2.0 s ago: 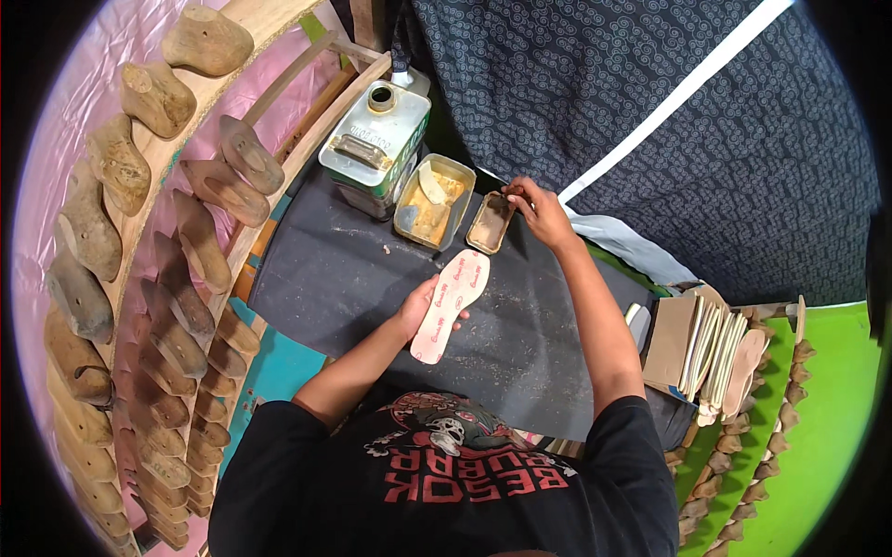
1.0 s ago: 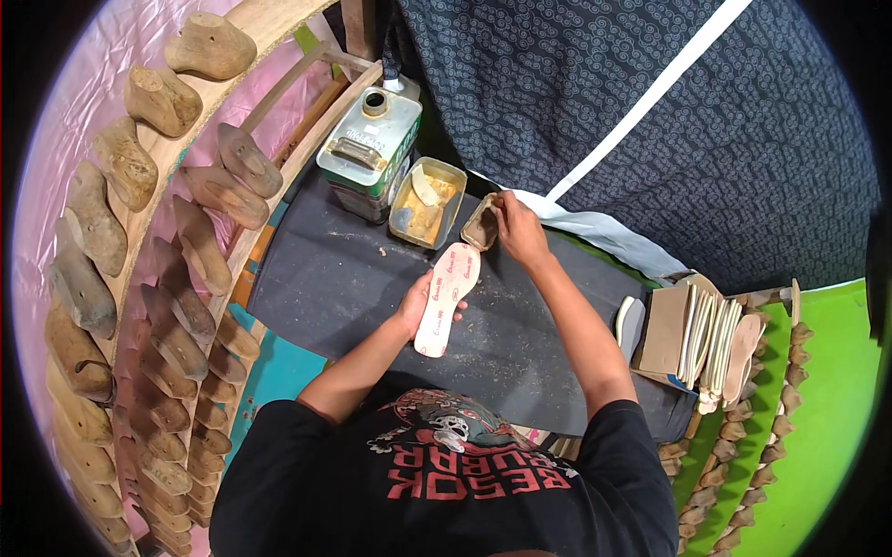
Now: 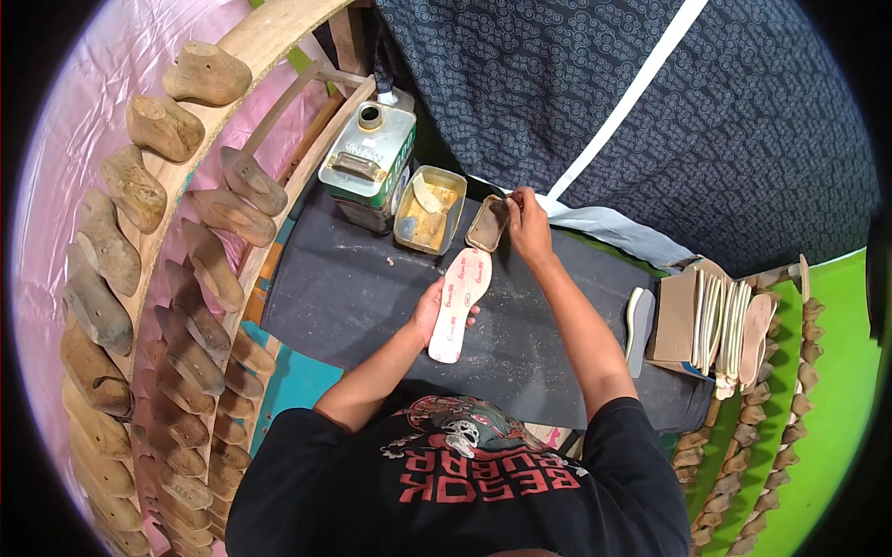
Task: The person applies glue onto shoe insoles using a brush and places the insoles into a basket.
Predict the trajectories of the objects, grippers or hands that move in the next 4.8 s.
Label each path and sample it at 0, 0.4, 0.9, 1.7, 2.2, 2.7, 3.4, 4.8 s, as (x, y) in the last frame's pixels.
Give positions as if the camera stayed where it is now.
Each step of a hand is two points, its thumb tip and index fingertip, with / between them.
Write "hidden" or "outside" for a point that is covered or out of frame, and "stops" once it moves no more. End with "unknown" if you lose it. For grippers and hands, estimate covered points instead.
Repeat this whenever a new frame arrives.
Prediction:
pink insole with red print: (459, 304) (455, 304) (450, 309) (457, 333) (474, 355) (508, 379) (530, 388) (501, 331)
glue brush with red handle: (505, 206) (489, 214) (504, 234) (498, 259) (511, 295) (559, 335) (576, 400) (551, 306)
left hand: (443, 277)/(471, 279) (442, 277)/(469, 280) (437, 280)/(466, 285) (443, 301)/(475, 312) (458, 323)/(491, 335) (482, 348)/(525, 358) (508, 355)/(551, 361) (483, 291)/(525, 314)
right hand: (508, 202)/(512, 197) (491, 211)/(495, 203) (521, 217)/(522, 216) (501, 257)/(505, 247) (519, 292)/(527, 280) (557, 344)/(573, 343) (578, 389)/(591, 381) (553, 309)/(560, 303)

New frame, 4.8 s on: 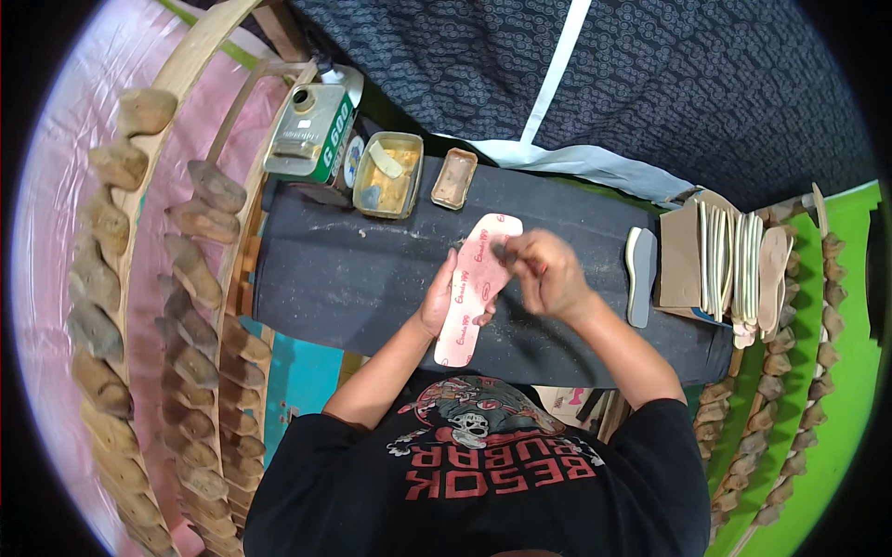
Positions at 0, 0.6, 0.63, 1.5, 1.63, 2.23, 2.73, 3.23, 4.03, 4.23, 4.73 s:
pink insole with red print: (472, 290) (495, 261) (494, 260) (495, 273) (492, 280) (539, 298) (527, 310) (516, 302) (443, 282) (436, 280) (442, 272)
glue brush with red handle: (511, 255) (518, 267) (523, 261) (503, 276) (509, 280) (584, 281) (561, 315) (566, 295) (482, 159) (466, 157) (462, 162)
left hand: (447, 249)/(498, 268) (472, 212)/(516, 239) (473, 214)/(517, 242) (482, 230)/(525, 251) (479, 241)/(518, 260) (522, 266)/(556, 279) (505, 283)/(540, 284) (490, 272)/(530, 281) (422, 259)/(457, 261) (416, 258)/(449, 260) (423, 251)/(455, 254)
right hand: (516, 259)/(519, 250) (524, 275)/(524, 259) (531, 268)/(533, 252) (505, 282)/(515, 268) (512, 283)/(519, 273) (582, 279)/(598, 269) (567, 313)/(573, 304) (573, 290)/(586, 273) (491, 154)/(497, 144) (467, 152)/(472, 143) (462, 162)/(468, 157)

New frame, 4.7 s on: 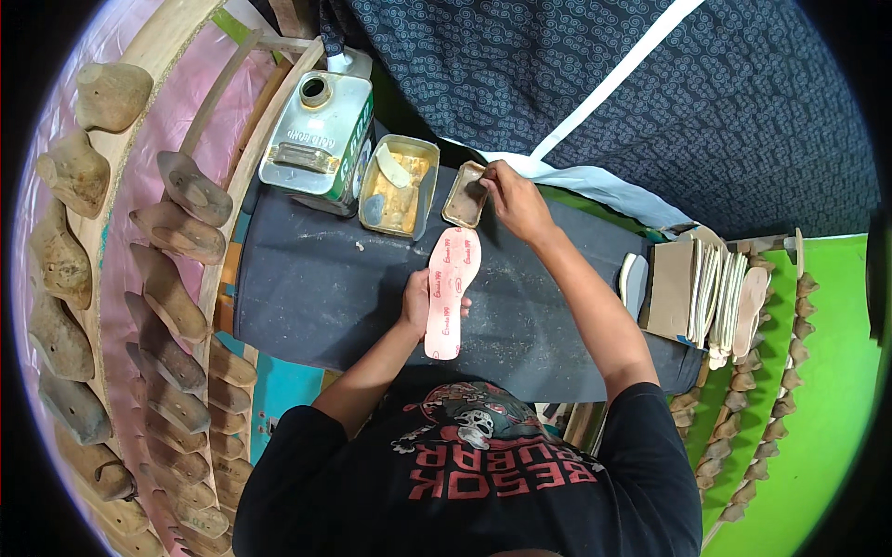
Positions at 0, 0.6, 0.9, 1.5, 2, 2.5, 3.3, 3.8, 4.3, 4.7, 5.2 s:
pink insole with red print: (447, 292) (437, 288) (437, 288) (435, 287) (436, 285) (438, 303) (515, 295) (554, 306) (582, 312) (594, 320) (591, 299)
glue brush with red handle: (484, 181) (478, 183) (470, 207) (476, 198) (475, 198) (500, 273) (524, 365) (584, 386) (639, 353) (647, 355) (640, 361)
left hand: (428, 269)/(460, 273) (414, 267)/(447, 268) (414, 267)/(448, 269) (414, 264)/(447, 267) (413, 263)/(446, 263) (419, 287)/(451, 290) (493, 280)/(534, 286) (533, 290)/(572, 292) (558, 294)/(593, 289) (575, 305)/(606, 299) (569, 288)/(603, 281)
right hand: (485, 181)/(490, 176) (479, 180)/(486, 172) (470, 202)/(479, 194) (480, 183)/(489, 175) (478, 186)/(485, 177) (536, 246)/(534, 240) (526, 360)/(545, 347) (585, 376)/(611, 364) (637, 351)/(662, 336) stops

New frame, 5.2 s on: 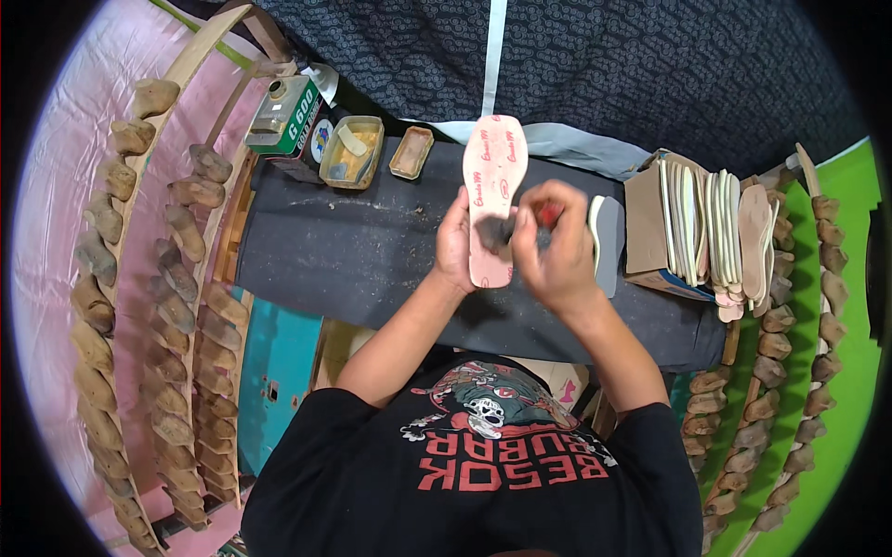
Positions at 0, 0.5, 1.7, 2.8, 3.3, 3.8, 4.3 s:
pink insole with red print: (492, 201) (463, 171) (476, 186) (483, 199) (512, 207) (540, 208) (512, 227)
glue brush with red handle: (513, 226) (469, 235) (450, 221) (443, 279) (506, 275) (554, 293) (541, 298)
left hand: (461, 188)/(503, 181) (433, 159)/(473, 156) (454, 165)/(492, 173) (459, 178)/(498, 186) (486, 187)/(526, 201) (514, 189)/(550, 201) (487, 216)/(522, 216)
right hand: (514, 223)/(534, 199) (481, 218)/(497, 195) (454, 241)/(453, 221) (451, 275)/(455, 260) (521, 271)/(530, 247) (557, 292)/(569, 271) (546, 295)/(556, 272)

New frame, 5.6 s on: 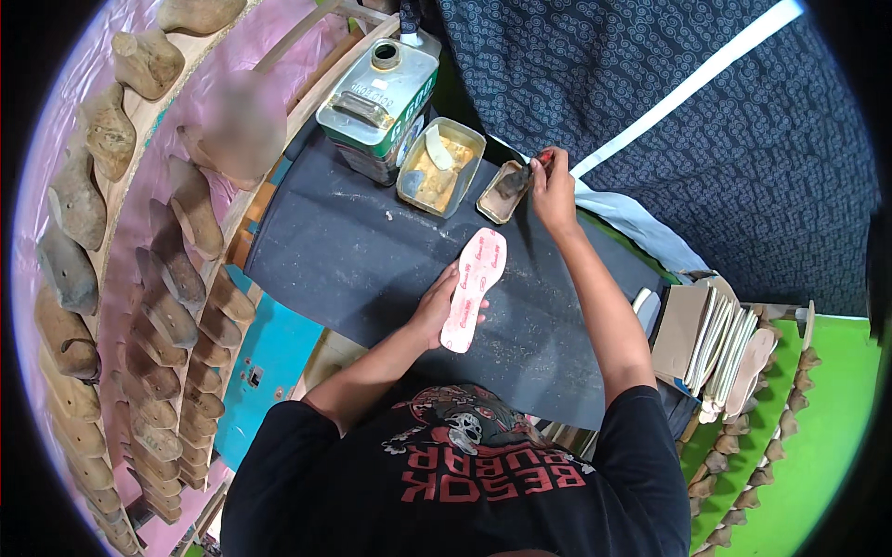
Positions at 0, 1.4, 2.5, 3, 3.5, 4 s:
pink insole with red print: (472, 290) (520, 361) (391, 459) (393, 479) (376, 484) (359, 462)
left hand: (458, 270)/(471, 261) (520, 351)/(534, 356) (348, 479)/(358, 458) (342, 494)/(355, 482) (333, 503)/(345, 492) (339, 476)/(343, 471)
right hand: (535, 161)/(544, 155) (596, 325)/(561, 324) (435, 420)/(417, 423) (418, 451)/(413, 449) (377, 461)/(382, 463) (353, 445)/(358, 441)

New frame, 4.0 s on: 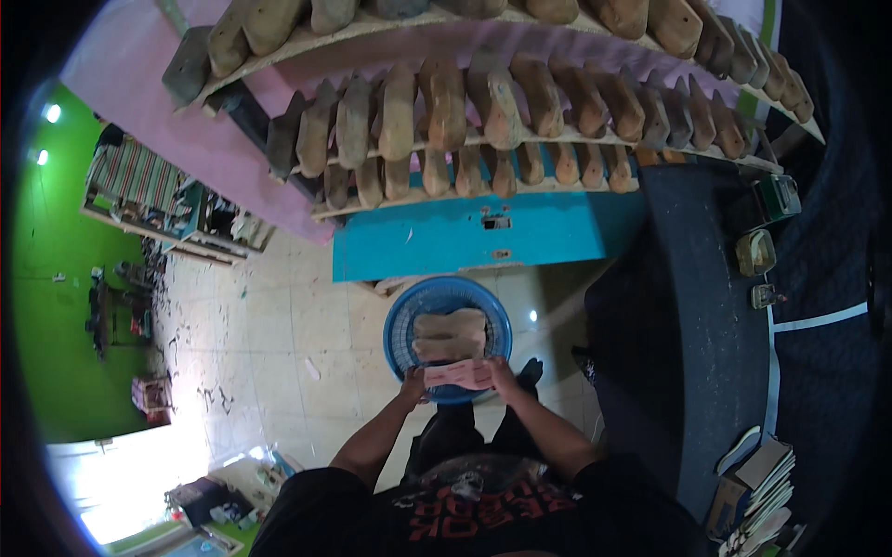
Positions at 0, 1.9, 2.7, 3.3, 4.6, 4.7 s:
pink insole with red print: (459, 375) (459, 331) hidden hidden hidden hidden
cream foam insole: (734, 446) (734, 446) (734, 446) (734, 446) (731, 418) (732, 418)
left hand: (424, 366)/(420, 367) (429, 404)/(428, 406) (656, 396)/(650, 403) (736, 406)/(731, 410) (740, 411)/(729, 423) (741, 412)/(729, 423)
right hand: (488, 356)/(486, 358) (538, 455)/(540, 454) (584, 445)/(580, 444) (703, 487)/(699, 484) (719, 447)/(722, 458) (717, 449)/(720, 460)

